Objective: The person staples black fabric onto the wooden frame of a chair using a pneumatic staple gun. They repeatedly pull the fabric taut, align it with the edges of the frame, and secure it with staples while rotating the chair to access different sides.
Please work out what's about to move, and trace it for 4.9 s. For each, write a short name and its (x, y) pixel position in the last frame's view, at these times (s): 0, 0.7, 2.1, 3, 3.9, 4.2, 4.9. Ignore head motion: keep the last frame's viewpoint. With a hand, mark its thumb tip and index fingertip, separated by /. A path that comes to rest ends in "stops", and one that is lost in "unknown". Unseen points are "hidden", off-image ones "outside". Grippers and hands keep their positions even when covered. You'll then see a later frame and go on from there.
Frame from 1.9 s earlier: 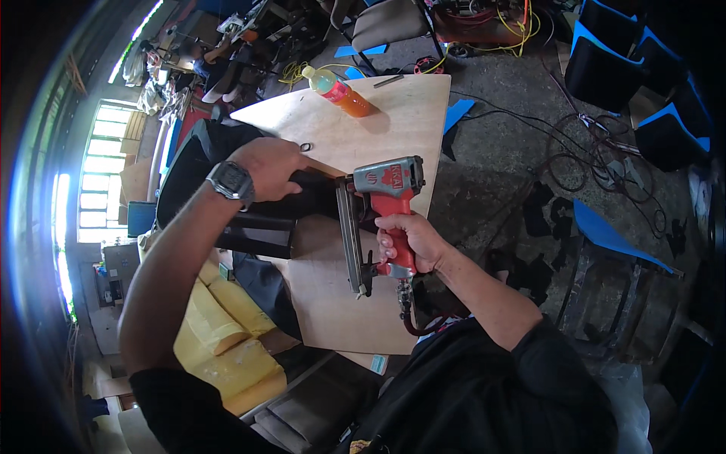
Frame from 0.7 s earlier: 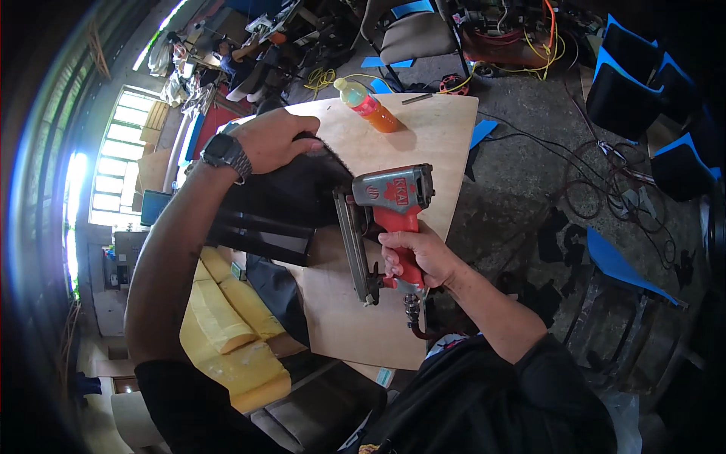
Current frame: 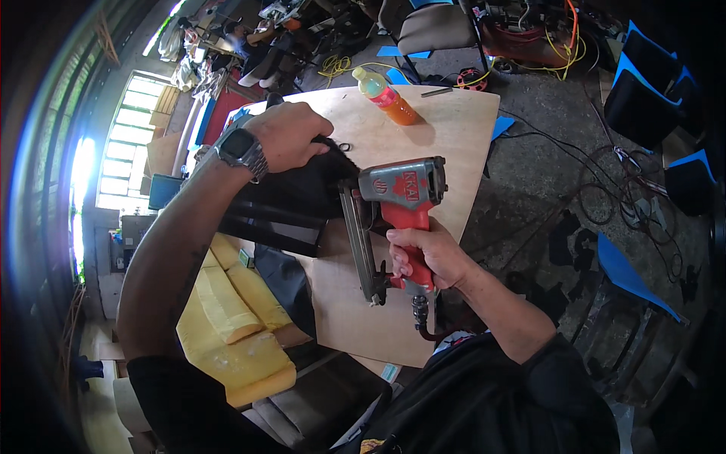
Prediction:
red and grey pneumatic staple gun: (398, 218) (392, 193) (436, 181) hidden (446, 164) stops
curved wooden chair back covered in black fabric: (284, 195) (275, 191) (317, 243) (326, 197) (290, 185) stops
black-handled scissors: hidden hidden (320, 135) (343, 154) (367, 92) (371, 69) (312, 103)
long black fabric offcut strip: hidden hidden hidden hidden (339, 139) (327, 154) (348, 138)
left hand: (321, 149)/(317, 138) (323, 150)/(317, 132) (393, 237)/(378, 244) (426, 231)/(407, 249) (391, 131)/(359, 164) (325, 137)/(323, 131) (350, 121)/(364, 110)
right hand: (389, 235)/(394, 242) (379, 215)/(385, 219) (446, 182)/(434, 185) (353, 163)/(347, 156) (379, 82)/(366, 99) (400, 62)/(381, 69) (327, 54)/(316, 71)

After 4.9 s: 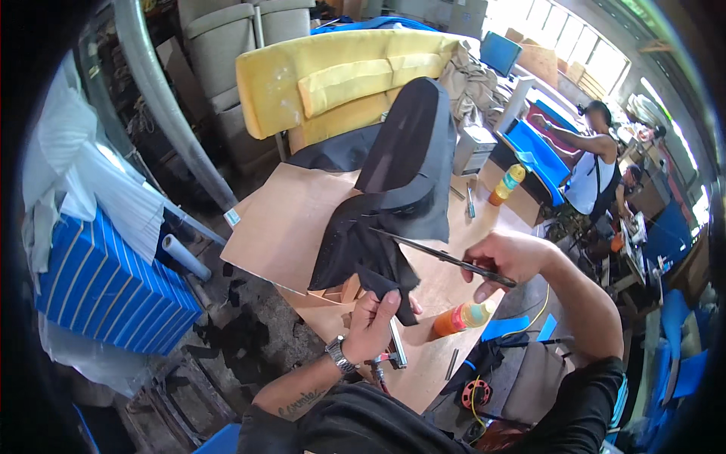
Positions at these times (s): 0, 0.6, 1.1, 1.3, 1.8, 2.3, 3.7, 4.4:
black-handled scissors: (451, 260) (464, 209) (387, 189) (380, 196) (359, 227) (324, 256) (361, 374) (389, 337)
long black fabric offcut strip: (388, 281) (418, 287) (414, 291) (421, 289) (374, 333) (291, 355) (224, 408) hidden
left hand: (391, 294)/(405, 310) (435, 331)/(423, 345) (409, 343)/(411, 351) (412, 351)/(420, 352) (337, 420)/(354, 417) (251, 424)/(263, 418) (222, 379)/(210, 378) (417, 191)/(454, 179)
right hand: (476, 306)/(475, 282) (495, 244)/(513, 223) (390, 210)/(455, 169) (388, 224)/(439, 179) (358, 257)/(399, 216) (314, 278)/(337, 255) (354, 388)/(358, 378) (359, 364)/(364, 338)

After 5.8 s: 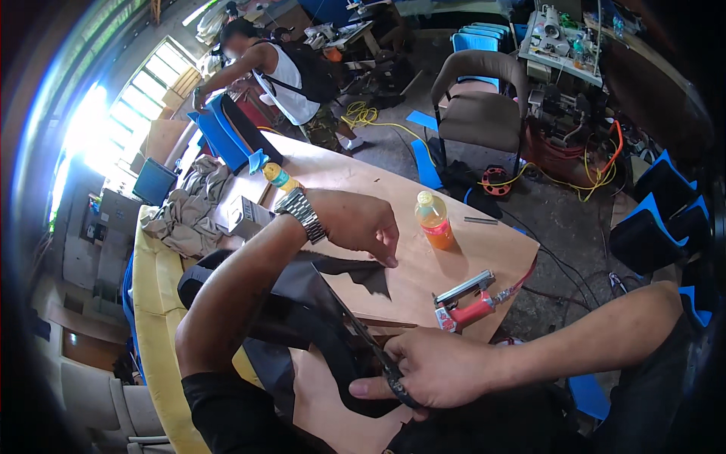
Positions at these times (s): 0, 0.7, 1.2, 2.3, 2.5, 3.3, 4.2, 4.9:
curved wooden chair back covered in black fabric: (289, 318) (289, 318) (306, 315) (368, 347) (403, 379) (380, 435) (339, 445) (335, 433)
black-handled scissors: (374, 350) (387, 301) (399, 276) hidden hidden (373, 270) stops
loose sheet of black fabric: (272, 369) (272, 369) (272, 369) (272, 369) (272, 369) (272, 369) (231, 339) outside
small black fabric scrap: (361, 274) (391, 173) hidden hidden hidden hidden hidden hidden
left hand: (394, 265)/(380, 258) (360, 167)/(338, 128) (415, 380)/(367, 397) outside outside outside (227, 356)/(235, 352) outside
right hand: (345, 388)/(399, 397) (383, 320)/(408, 316) (411, 283)/(412, 273) (346, 315)/(329, 307) (366, 332)/(348, 318) (373, 348)/(356, 319) outside outside

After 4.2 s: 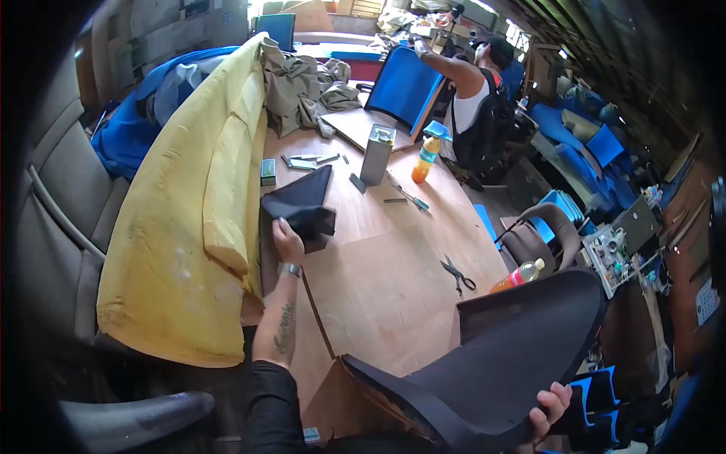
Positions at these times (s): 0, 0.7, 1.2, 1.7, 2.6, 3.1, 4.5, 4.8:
curved wooden chair back covered in black fabric: (493, 375) (499, 360) stops
loose sheet of black fabric: (301, 210) outside outside (482, 453) (559, 415) (573, 445) (508, 400) (513, 385)
left hand: (282, 219)/(287, 223) outside unknown
right hand: (511, 426)/(539, 410) outside (481, 445)/(482, 440) (519, 446)/(515, 437) (658, 350)/(662, 341) (576, 408)/(592, 383) (592, 256)/(590, 257) (586, 232)/(568, 233)

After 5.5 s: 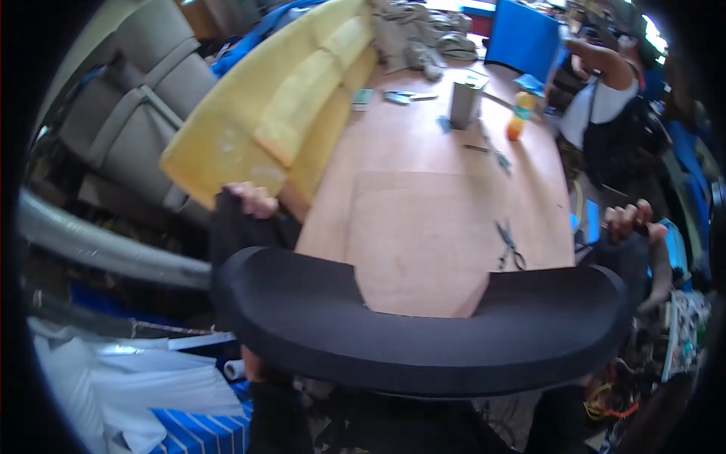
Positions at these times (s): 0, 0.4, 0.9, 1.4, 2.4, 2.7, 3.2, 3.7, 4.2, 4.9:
curved wooden chair back covered in black fabric: (420, 352) (420, 352) (420, 352) (420, 352) (419, 333) (421, 329) (423, 340) (423, 319) (436, 317) (453, 302)
loose sheet of black fabric: (414, 403) (421, 408) (447, 388) (443, 383) (406, 405) (410, 401) (418, 393) (416, 375) (453, 390) (484, 361)
left hand: (221, 189)/(236, 192) (221, 205)/(234, 203) (234, 220)/(242, 218) (214, 279)/(207, 265) (290, 364)/(289, 366) (302, 362)/(291, 363) (295, 379)/(283, 362) (291, 327)/(265, 344) (287, 319)/(273, 314) (440, 306)/(284, 313)
right hand: (664, 234)/(648, 214) (653, 231)/(641, 212) (622, 252)/(617, 238) (609, 304)/(619, 291) (540, 358)/(548, 361) (531, 357)/(541, 360) (531, 388)/(547, 381) (548, 338)/(564, 345) (538, 322)/(554, 336) (573, 380)/(598, 361)

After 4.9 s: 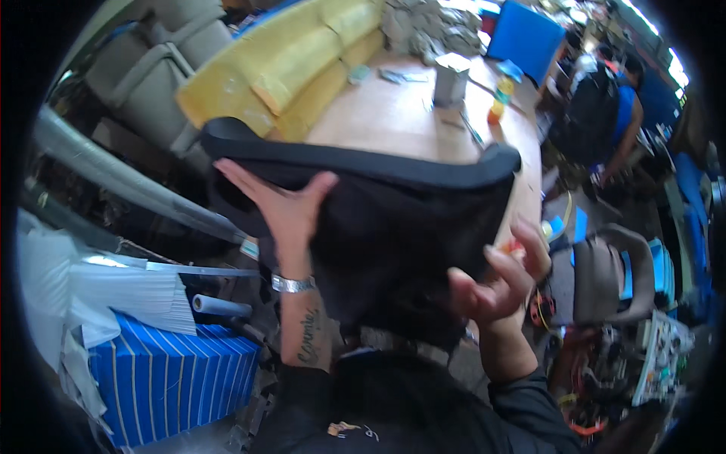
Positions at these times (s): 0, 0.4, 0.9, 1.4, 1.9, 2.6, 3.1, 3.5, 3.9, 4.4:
red and grey pneumatic staple gun: hidden (456, 294) (451, 295) (511, 338) (349, 280) (420, 328) (450, 313) (339, 286) (322, 248) (319, 258)
curved wooden chair back covered in black fabric: (363, 199) (383, 185) (369, 200) (332, 180) (298, 170) (309, 169) (321, 171) (325, 169) hidden hidden
loose sheet of black fabric: (380, 255) (377, 281) (353, 270) (310, 256) (242, 235) (258, 226) (292, 249) (259, 235) hidden hidden
left hand: (333, 176)/(228, 163) (288, 163)/(209, 165) (331, 174)/(223, 162) (354, 176)/(231, 163) (358, 177)/(232, 162) (361, 181)/(237, 159) (340, 171)/(220, 160) (352, 174)/(232, 159) unknown
right hand: (454, 268)/(485, 248) (466, 314)/(467, 305) (441, 312)/(450, 285) (477, 362)/(479, 360) (331, 303)/(343, 277) (392, 347)/(405, 326) (442, 338)/(447, 336) (343, 314)/(355, 257) (319, 284)/(338, 228) (322, 282)/(334, 234)

